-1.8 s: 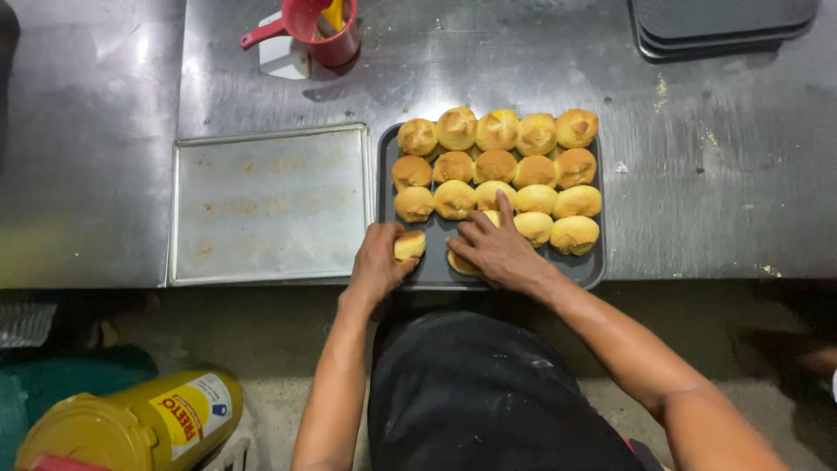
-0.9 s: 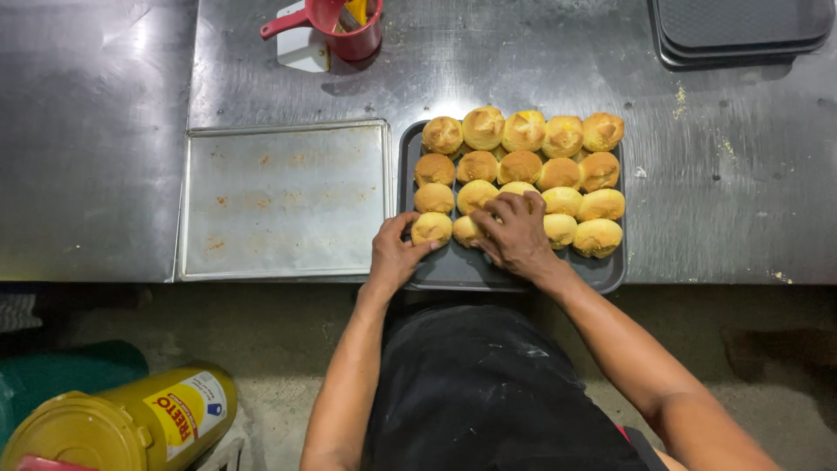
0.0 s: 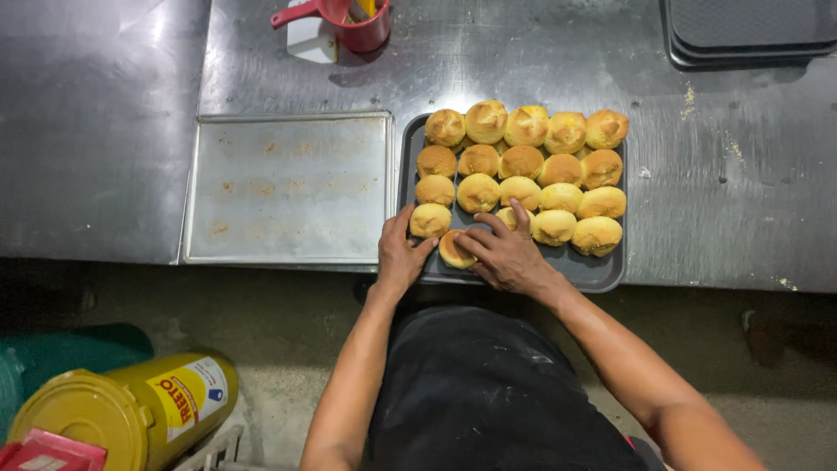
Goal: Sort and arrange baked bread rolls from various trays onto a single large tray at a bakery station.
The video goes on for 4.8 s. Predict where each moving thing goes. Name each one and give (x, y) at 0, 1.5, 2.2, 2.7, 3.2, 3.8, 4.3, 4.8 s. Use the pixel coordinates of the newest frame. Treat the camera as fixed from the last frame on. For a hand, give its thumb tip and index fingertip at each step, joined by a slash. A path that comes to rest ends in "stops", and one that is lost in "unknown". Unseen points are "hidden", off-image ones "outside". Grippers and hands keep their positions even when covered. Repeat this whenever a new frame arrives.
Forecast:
small bread roll with browned base: (429, 221) (417, 220) (367, 264) stops
golden bread roll: (458, 249) (461, 221) (424, 258) stops
metal baking sheet: hidden hidden hidden outside outside outside (17, 463) (250, 244)
row of five bread rolls: hidden hidden hidden hidden hidden outside outside (212, 293)
row of five bread rolls: hidden hidden hidden hidden hidden hidden (13, 461) (235, 247)
row of five bread rolls: hidden hidden hidden hidden hidden hidden outside (252, 198)
left hand: (435, 240)/(412, 203) (425, 243)/(407, 201) (362, 267)/(325, 247) outside outside outside outside (303, 324)/(286, 308)
right hand: (472, 259)/(456, 236) (470, 249)/(478, 212) (508, 219)/(515, 189) unknown

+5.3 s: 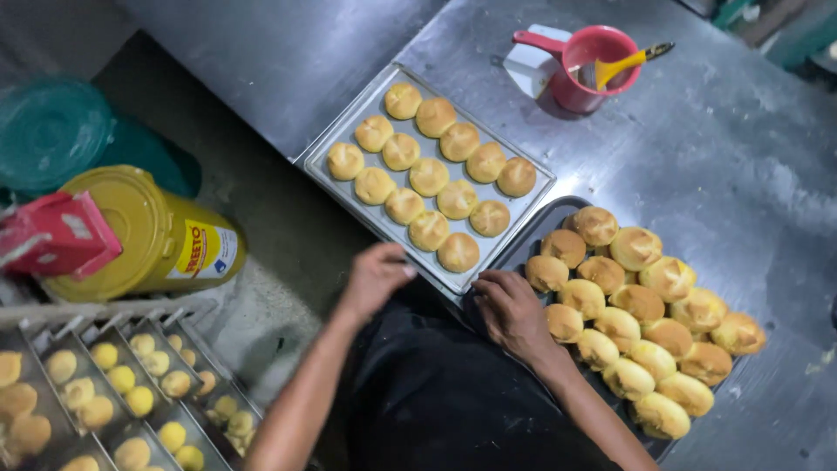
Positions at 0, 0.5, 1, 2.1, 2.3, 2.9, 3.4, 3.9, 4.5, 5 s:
row of five bread rolls: (403, 205) (403, 205) (403, 205) (403, 205) (403, 205) (392, 220) (466, 316) (592, 405) (605, 414) (604, 415)
left hand: (409, 272)/(406, 252) (341, 182)/(343, 162) (358, 172)/(366, 157) (342, 188)/(349, 167) (344, 222)/(370, 189) (351, 227)/(380, 202) (404, 301)/(441, 278) (519, 363)/(557, 364) (517, 364)/(559, 361) (502, 365)/(539, 358)
right hand: (478, 302)/(476, 285) (554, 333)/(565, 324) (516, 335)/(528, 305) (501, 312)/(536, 300) (456, 293)/(491, 278) (406, 259)/(445, 255) (463, 356)/(512, 360) (577, 427)/(635, 434) (584, 449)/(653, 469) (558, 429)/(613, 430)

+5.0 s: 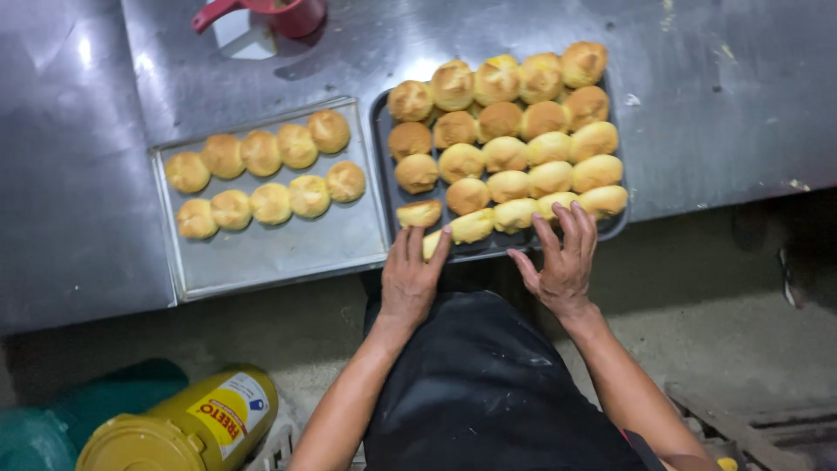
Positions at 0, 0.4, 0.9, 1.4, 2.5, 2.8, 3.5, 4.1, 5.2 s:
row of five bread rolls: (515, 215) (494, 215) (482, 219) (491, 216) (494, 213) (499, 216) (499, 206) stops
row of five bread rolls: (271, 203) (271, 203) (271, 203) (271, 203) (271, 203) (271, 203) (271, 203) (276, 204) (401, 271)
left hand: (431, 258)/(444, 227) (410, 255)/(421, 225) (388, 260)/(400, 231) (395, 253)/(384, 234) (398, 265)/(381, 243) (396, 254)/(386, 235) (360, 257)/(343, 225) (223, 242)/(218, 194) (344, 302)/(336, 266)
right hand: (512, 253)/(536, 216) (446, 259)/(455, 225) (424, 260)/(428, 236) (450, 275)/(456, 248) (421, 263)/(420, 239) (421, 251)/(421, 235) (399, 256)/(404, 233) (306, 218)/(302, 173) (442, 295)/(437, 253)

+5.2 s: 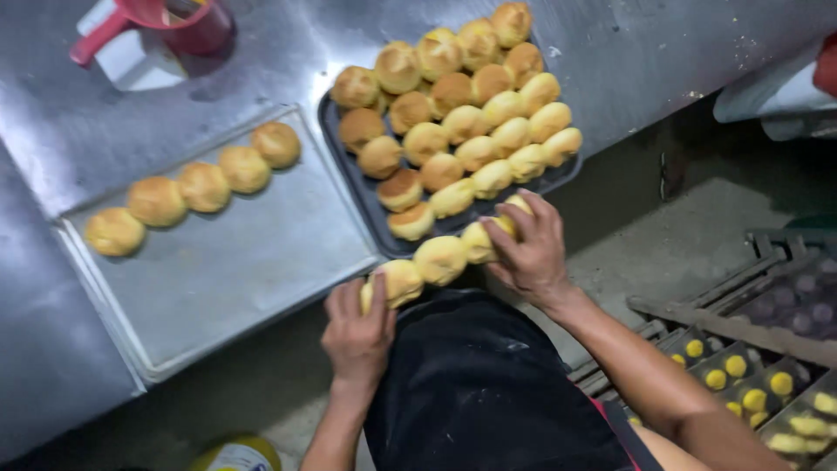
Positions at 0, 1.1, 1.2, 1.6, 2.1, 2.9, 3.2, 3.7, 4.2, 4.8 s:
row of five bread rolls: (442, 259) (529, 196) (535, 196) (525, 209) (529, 197) stops
left hand: (390, 309)/(378, 273) (477, 223)/(478, 202) (500, 234)/(490, 209) (449, 250)/(439, 232) (489, 244)/(444, 219) (497, 219)/(490, 184) (506, 222)/(498, 179) (514, 213)/(518, 173) (509, 220)/(509, 179) (508, 217)/(509, 178)
right hand: (490, 270)/(481, 228) (560, 190)/(577, 167) (562, 200)/(585, 173) (574, 188)/(597, 166) (566, 210)/(609, 157) (547, 201)/(571, 156) (555, 199)/(595, 138) (567, 159)/(596, 103) (599, 112)/(603, 69) (552, 40)/(547, 6)

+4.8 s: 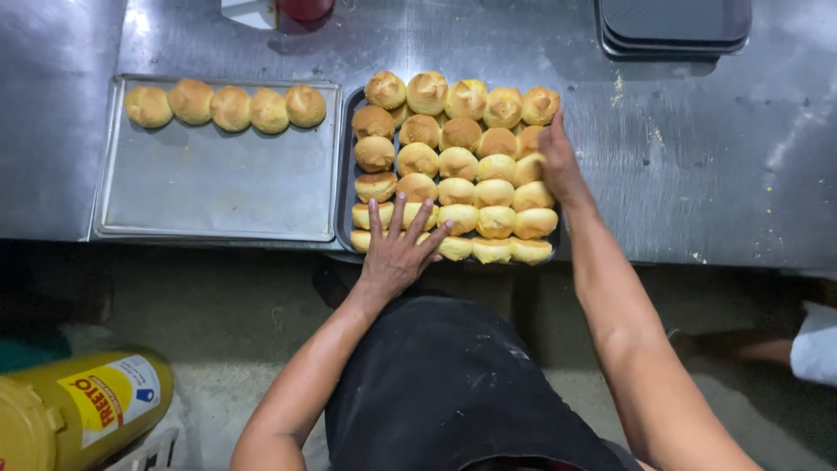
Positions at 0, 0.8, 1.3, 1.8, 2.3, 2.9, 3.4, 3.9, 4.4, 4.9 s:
row of five bread rolls: (230, 107) (230, 107) (230, 107) (230, 107) (269, 135) (243, 117) (434, 104) (479, 102) (485, 97) (467, 109)
left hand: (440, 257)/(452, 220) (441, 270)/(450, 225) (436, 155)/(446, 146) (318, 197)/(311, 160) (209, 169)/(211, 110) (193, 136)/(202, 94) (367, 122)/(394, 79) (403, 131)/(421, 62) (402, 137)/(405, 75) (342, 243)/(302, 222)
right hand: (543, 128)/(559, 105) (530, 247)/(563, 216) (558, 153)/(534, 114) (391, 101)/(398, 76) (300, 163)/(306, 115) (286, 131)/(276, 96) (477, 150)/(487, 86) (514, 145)/(528, 82) (524, 143)/(533, 86) (545, 137)/(564, 108)

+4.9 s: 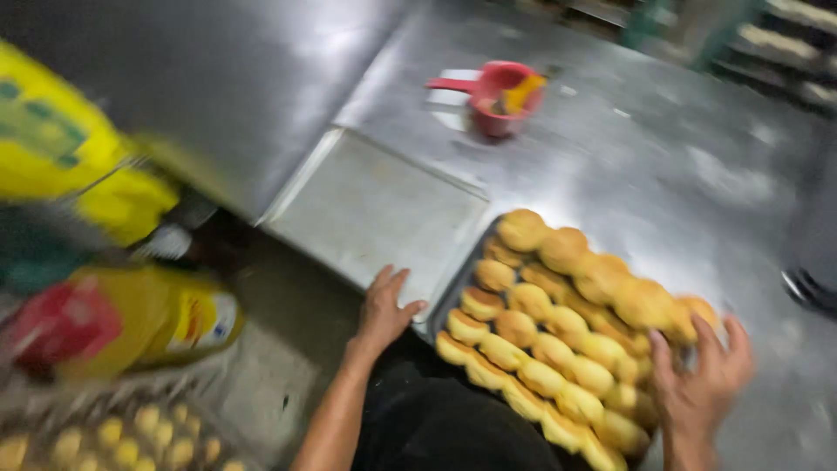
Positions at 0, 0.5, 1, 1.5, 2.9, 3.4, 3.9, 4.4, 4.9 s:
metal baking sheet: hidden hidden outside outside (275, 232) (375, 214) (328, 200) stops
row of five round buns: hidden hidden hidden hidden (296, 174) (394, 174) (341, 165) (341, 165) (360, 171)
left hand: (420, 304)/(402, 268) (368, 326)/(343, 304) (279, 404)/(255, 386) (263, 469)/outside (262, 291)/(274, 263) (347, 256)/(366, 245) (386, 204)/(409, 204) (341, 186)/(364, 148) (370, 182)/(386, 178)
right hand: (660, 341)/(697, 329) (586, 254)/(599, 236) (224, 397)/(202, 377) outside (369, 332)/(362, 287) (433, 319)/(437, 293) (374, 229)/(389, 199) (413, 213)/(439, 188) (414, 232)/(435, 202)

